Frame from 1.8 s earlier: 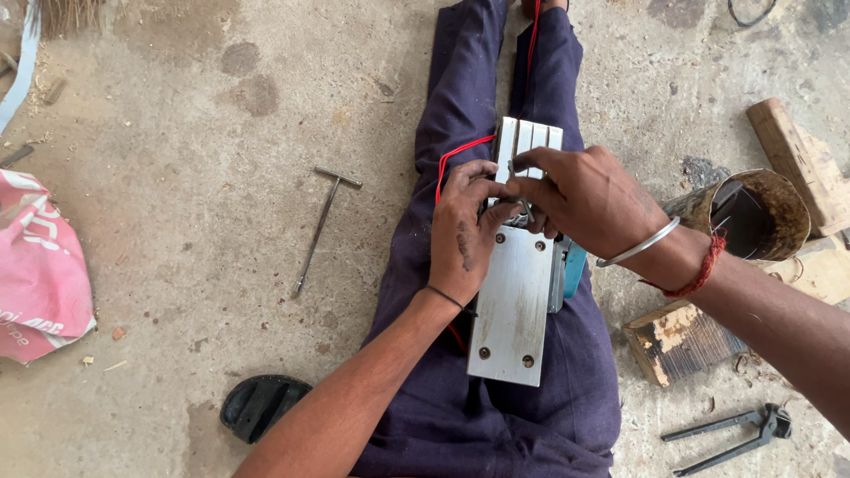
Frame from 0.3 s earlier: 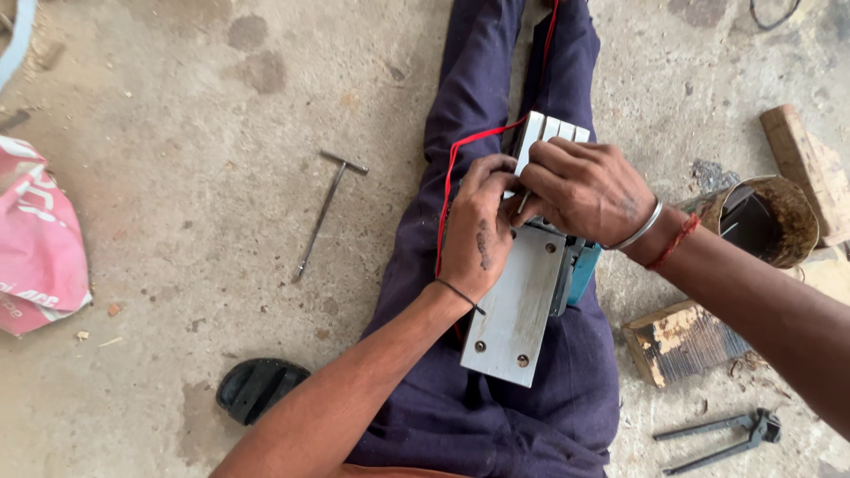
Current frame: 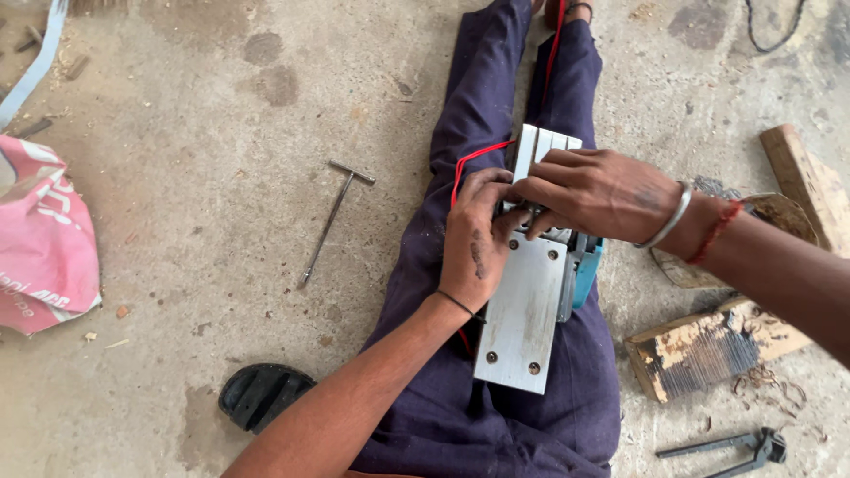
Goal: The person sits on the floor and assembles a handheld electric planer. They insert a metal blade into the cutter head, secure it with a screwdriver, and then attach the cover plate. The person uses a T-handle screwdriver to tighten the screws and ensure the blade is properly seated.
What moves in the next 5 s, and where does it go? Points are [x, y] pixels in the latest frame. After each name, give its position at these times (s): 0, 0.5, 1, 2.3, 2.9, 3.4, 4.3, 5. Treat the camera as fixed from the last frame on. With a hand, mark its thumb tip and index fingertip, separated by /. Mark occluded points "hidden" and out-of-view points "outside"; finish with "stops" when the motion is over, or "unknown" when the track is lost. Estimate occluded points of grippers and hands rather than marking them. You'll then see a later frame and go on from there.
small metal T-handle wrench: [529, 206] [517, 210] [515, 204] [526, 217] [516, 207] [513, 209] [546, 190] [540, 214]
left hand: [518, 206]/[517, 189] [537, 213]/[508, 168] [518, 223]/[509, 174] [518, 232]/[510, 175] [515, 218]/[511, 178] [518, 223]/[513, 175] [529, 209]/[509, 176] [518, 205]/[511, 174]
right hand: [530, 238]/[521, 193] [528, 234]/[537, 204] [527, 236]/[541, 210] [540, 217]/[533, 206] [533, 239]/[523, 209] [526, 224]/[532, 206] [543, 205]/[545, 185] [578, 224]/[541, 214]

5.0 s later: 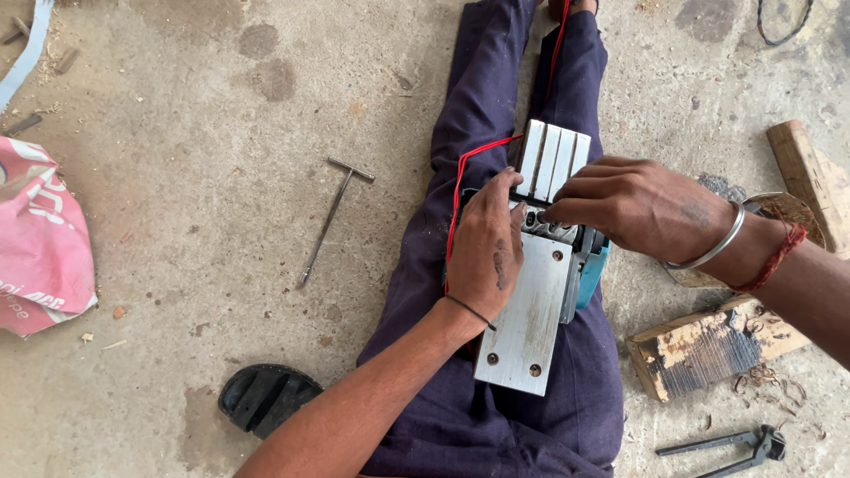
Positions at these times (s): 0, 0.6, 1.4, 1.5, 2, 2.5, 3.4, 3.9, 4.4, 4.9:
teal electric planer with silver base and red cord: [535, 256] [536, 256] [536, 258] [536, 258] [533, 255] [517, 254] [532, 260] [532, 260] [531, 267] [505, 237]
small metal T-handle wrench: [545, 215] [539, 212] [536, 213] [535, 212] [588, 189] [655, 311] [341, 221] [363, 226] [323, 249] [323, 249]
left hand: [522, 206]/[515, 174] [527, 204]/[517, 176] [525, 209]/[519, 176] [524, 210]/[520, 174] [522, 207]/[513, 176] [502, 201]/[493, 169] [337, 215]/[333, 202] [382, 212]/[378, 198] [515, 344]/[482, 288] [517, 284]/[445, 211]
right hand: [583, 225]/[545, 216] [548, 230]/[553, 214] [537, 214]/[551, 211] [540, 211]/[553, 210] [598, 193]/[587, 192] [680, 328]/[667, 310] [639, 315]/[631, 287] [629, 332]/[605, 315] [533, 337]/[538, 315] [496, 294]/[504, 275]

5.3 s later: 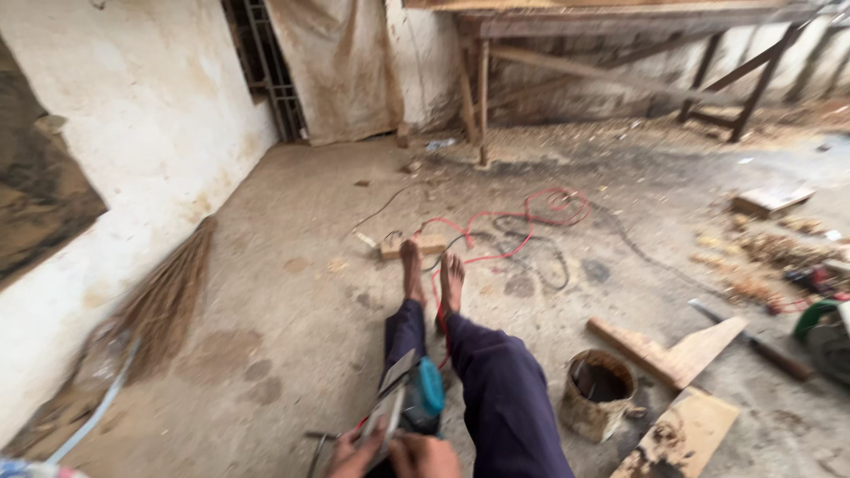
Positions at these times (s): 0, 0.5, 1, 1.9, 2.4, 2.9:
teal electric planer with silver base and red cord: [405, 405] [407, 375] [410, 344] [513, 242] [540, 329] [584, 351]
right hand: [381, 439]/[392, 434] [396, 206]/[390, 209] [457, 282]/[437, 277] [609, 194]/[557, 196] [494, 366]/[487, 378] [471, 442]/[481, 465]

